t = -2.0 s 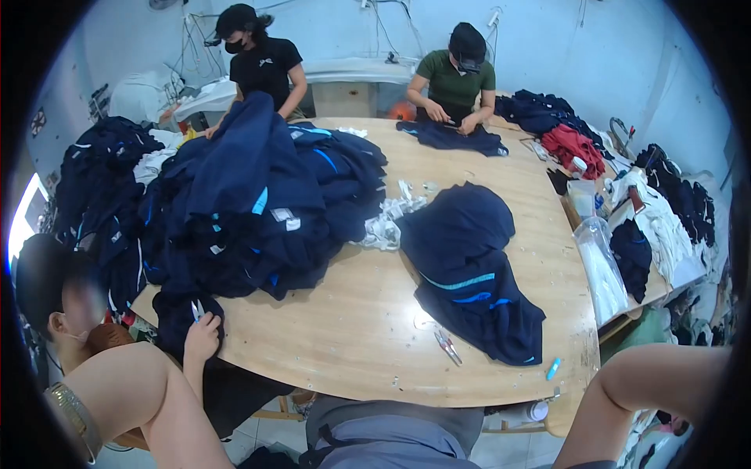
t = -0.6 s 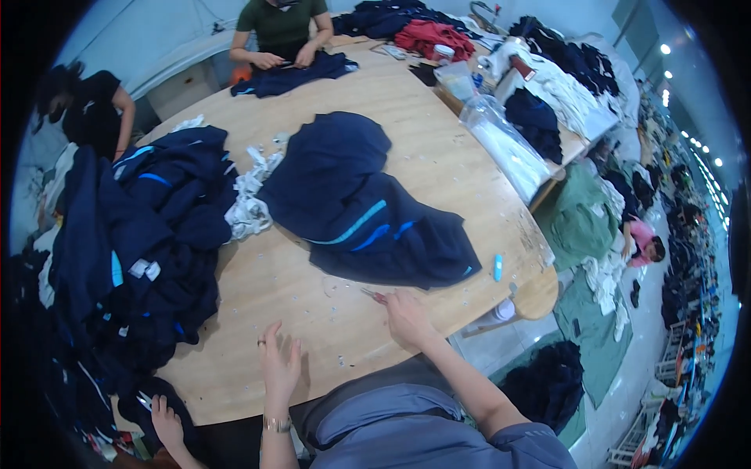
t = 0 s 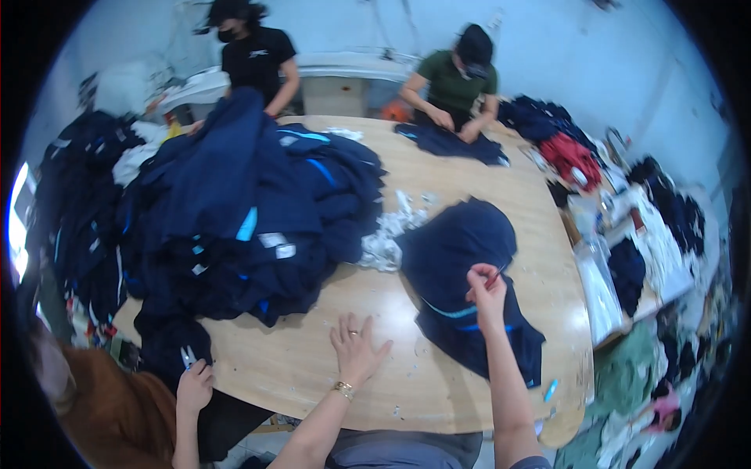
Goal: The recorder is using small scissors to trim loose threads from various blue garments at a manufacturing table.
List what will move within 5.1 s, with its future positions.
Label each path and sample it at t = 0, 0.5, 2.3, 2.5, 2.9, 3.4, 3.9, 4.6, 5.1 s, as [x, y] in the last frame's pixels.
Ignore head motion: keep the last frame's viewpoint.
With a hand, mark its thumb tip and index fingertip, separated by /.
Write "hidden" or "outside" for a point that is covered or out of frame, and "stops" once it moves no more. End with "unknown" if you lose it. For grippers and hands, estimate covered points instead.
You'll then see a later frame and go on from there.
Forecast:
red-handled thread snips: [492, 279] [452, 243] hidden hidden [529, 339] [449, 332] [434, 343] [441, 348] [493, 354]
navy garment with light-blue stripe: [467, 299] [467, 299] [483, 306] [400, 343] [362, 369] stops
left hand: [388, 341]/[367, 318] [400, 336]/[378, 313] [418, 336]/[385, 286] [381, 379]/[355, 340] [355, 426]/[345, 414] [314, 435]/[324, 444] [309, 446]/[321, 450] [309, 452]/[321, 453] [305, 445]/[301, 461]
right hand: [472, 276]/[473, 272] [451, 244]/[456, 237] unknown

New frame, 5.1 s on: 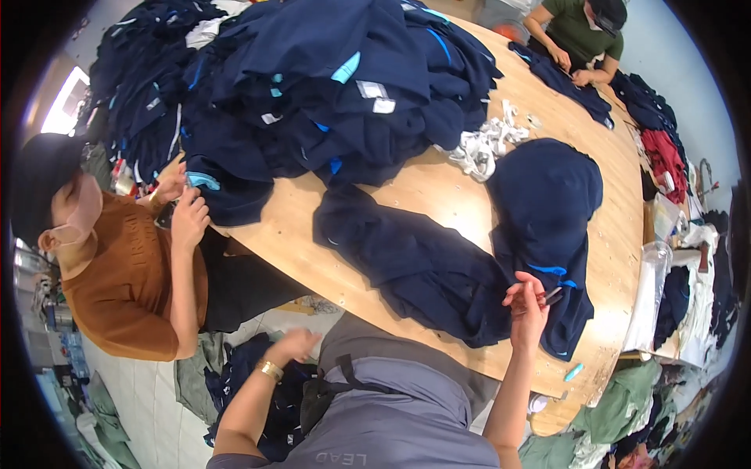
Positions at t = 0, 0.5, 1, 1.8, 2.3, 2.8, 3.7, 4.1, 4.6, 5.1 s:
red-handled thread snips: [549, 297] [451, 263] [493, 296] [487, 282] [458, 346] [484, 283] [479, 281] [474, 279] [480, 285] [465, 292]
left hand: [320, 335]/[310, 351] [415, 270]/[430, 278] [448, 269]/[460, 281] [452, 257]/[466, 271] [452, 251]/[462, 258] [452, 256]/[463, 257] [451, 260]/[448, 262] [452, 258]/[450, 264] [453, 261]/[463, 262] [448, 258]/[456, 265]
right hand: [531, 281]/[519, 274] [440, 259]/[455, 272] [465, 290]/[463, 298] [467, 273]/[478, 279] [429, 358]/[434, 347] [475, 288]/[491, 286] [468, 286]/[486, 283] [464, 286]/[483, 281] [474, 283]/[480, 263] [470, 283]/[478, 271]

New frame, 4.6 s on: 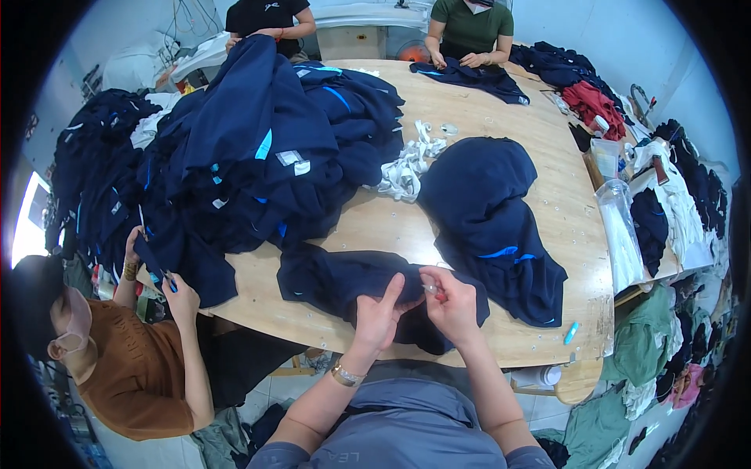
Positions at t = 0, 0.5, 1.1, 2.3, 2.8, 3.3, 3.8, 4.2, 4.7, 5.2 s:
red-handled thread snips: [434, 290] [422, 300] [412, 310] [429, 299] [459, 267] [455, 274] [452, 274] [450, 276] [456, 277] [428, 290]
navy garment with light-blue stripe: [375, 290] [373, 289] [359, 291] [361, 299] [373, 286] [383, 290] [380, 290] stops
left hand: [400, 277]/[410, 275] [394, 276]/[404, 279] [387, 278]/[397, 277] [392, 272]/[405, 272] [388, 273]/[387, 265] [397, 282]/[394, 280] [401, 283]/[397, 279] [406, 285]/[401, 284] [394, 280]/[406, 278] [391, 282]/[403, 278]
right hand: [428, 290]/[425, 271] [425, 291]/[425, 278] [427, 289]/[417, 273] [425, 281]/[418, 273] [422, 276]/[419, 276] [420, 282]/[422, 284] [419, 284]/[419, 285] [423, 282]/[425, 287] [452, 284]/[442, 294] [421, 297]/[439, 294]

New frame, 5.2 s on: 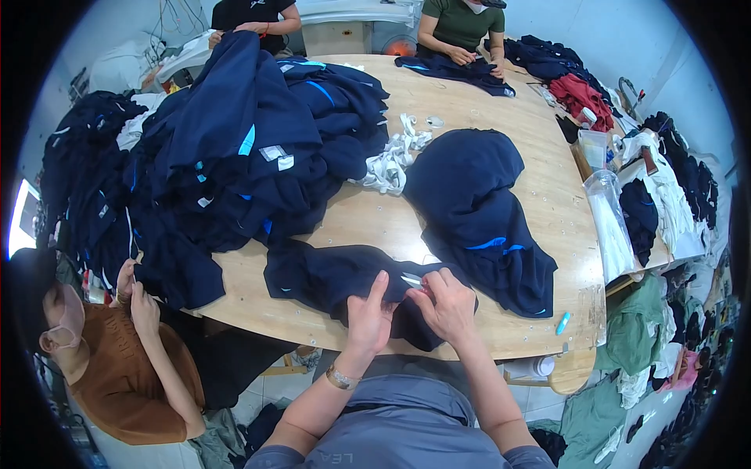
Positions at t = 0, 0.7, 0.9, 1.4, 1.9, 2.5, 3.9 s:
red-handled thread snips: [417, 283] [421, 289] [449, 288] [419, 293] [417, 292] [435, 290] [439, 290]
left hand: [379, 275]/[391, 271] [390, 287]/[393, 283] [391, 283]/[393, 275] [389, 285]/[390, 278] [387, 282]/[388, 275] [384, 284]/[392, 276] [392, 285]/[395, 271]
right hand: [410, 290]/[428, 287] [404, 295]/[414, 297] [427, 297]/[428, 301] [409, 301]/[426, 297] [409, 304]/[427, 299] [414, 294]/[433, 288] [424, 284]/[437, 284]

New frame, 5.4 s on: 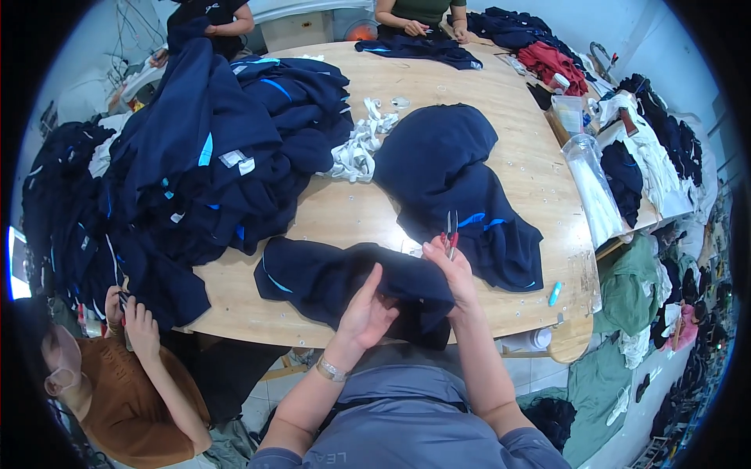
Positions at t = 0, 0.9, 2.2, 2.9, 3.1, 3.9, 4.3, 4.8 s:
red-handled thread snips: [451, 236] [434, 263] [416, 280] [430, 273] [435, 264] [468, 251] [480, 247] [455, 255]
navy garment with light-blue stripe: [361, 285] [361, 282] [352, 279] [349, 281] [349, 282] [346, 274] stops
left hand: [375, 266]/[395, 271] [370, 274]/[384, 268] [369, 273]/[381, 264] [369, 278]/[373, 273] [364, 274]/[367, 278] [373, 260]/[388, 255] [364, 258]/[382, 249] [363, 259]/[377, 255]
right hand: [428, 245]/[440, 253] [400, 281]/[418, 276] [411, 289]/[427, 286] [414, 284]/[427, 278] [411, 273]/[417, 267] [427, 275]/[445, 263] [469, 259]/[462, 260] [438, 257]/[439, 258]

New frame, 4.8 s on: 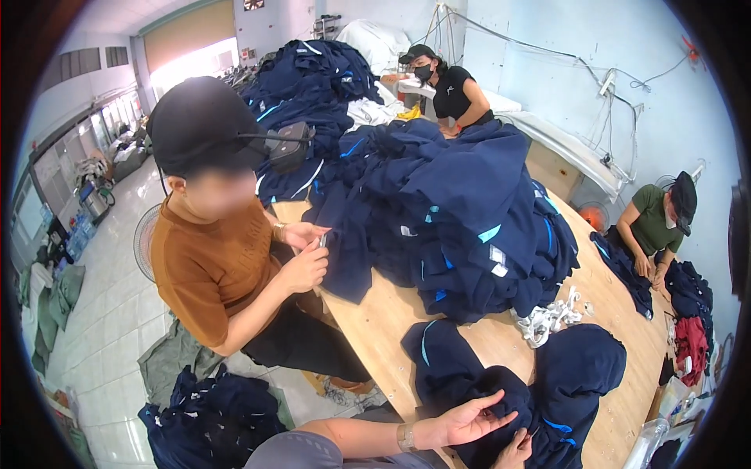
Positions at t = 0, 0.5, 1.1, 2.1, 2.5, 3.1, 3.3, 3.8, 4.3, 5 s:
red-handled thread snips: [527, 439] [557, 453] [527, 452] [499, 424] [499, 427] [496, 428] [494, 426] [497, 427] [503, 431] [498, 428]
left hand: [499, 392]/[508, 398] [491, 372]/[501, 376] [498, 381]/[507, 386] [487, 391]/[500, 399] [489, 393]/[503, 397] [487, 393]/[500, 400] [490, 394]/[501, 402] [489, 394]/[501, 401] [490, 406]/[501, 410] [495, 422]/[497, 411]
right hand: [518, 430]/[515, 432] [582, 407]/[579, 403] [522, 443]/[517, 446] [489, 430]/[500, 435] [490, 431]/[500, 436] [487, 432]/[498, 437] [485, 431]/[497, 437] [489, 430]/[498, 436] [507, 420]/[515, 415] [498, 432]/[511, 426]

